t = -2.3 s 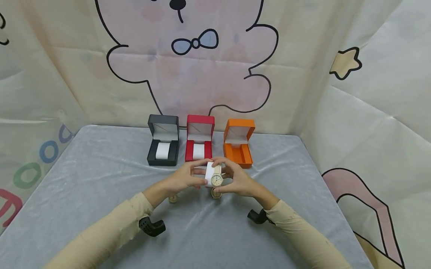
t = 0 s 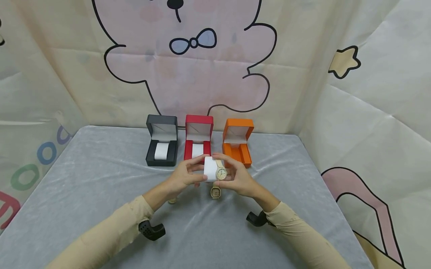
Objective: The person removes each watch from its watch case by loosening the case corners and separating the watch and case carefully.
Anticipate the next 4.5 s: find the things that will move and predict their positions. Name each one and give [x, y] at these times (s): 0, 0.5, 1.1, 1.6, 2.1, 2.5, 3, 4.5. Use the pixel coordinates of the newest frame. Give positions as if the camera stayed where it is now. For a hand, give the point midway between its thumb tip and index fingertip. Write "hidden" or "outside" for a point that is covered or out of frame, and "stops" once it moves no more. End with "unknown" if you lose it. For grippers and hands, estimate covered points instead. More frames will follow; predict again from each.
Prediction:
white watch pillow: [211, 169] [211, 170] [211, 168] [211, 170] [211, 171] [207, 165] [213, 164] [229, 156]
cream wristwatch: [221, 171] [223, 170] [222, 170] [224, 171] [226, 169] [234, 166] [242, 166] [255, 171]
left hand: [211, 167] [211, 167] [210, 165] [210, 168] [210, 168] [205, 162] [211, 161] [228, 153]
right hand: [216, 171] [218, 171] [220, 162] [223, 166] [228, 165] [235, 163] [242, 161] [257, 167]

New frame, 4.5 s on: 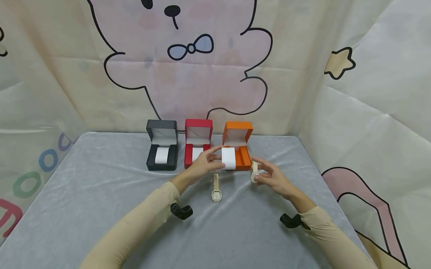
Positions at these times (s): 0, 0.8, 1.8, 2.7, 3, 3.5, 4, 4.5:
white watch pillow: [228, 158] [232, 157] [240, 153] stops
cream wristwatch: [255, 173] [261, 174] [265, 178] stops
left hand: [227, 155] [231, 155] [239, 151] stops
right hand: [256, 169] [263, 171] [268, 175] [268, 179] stops

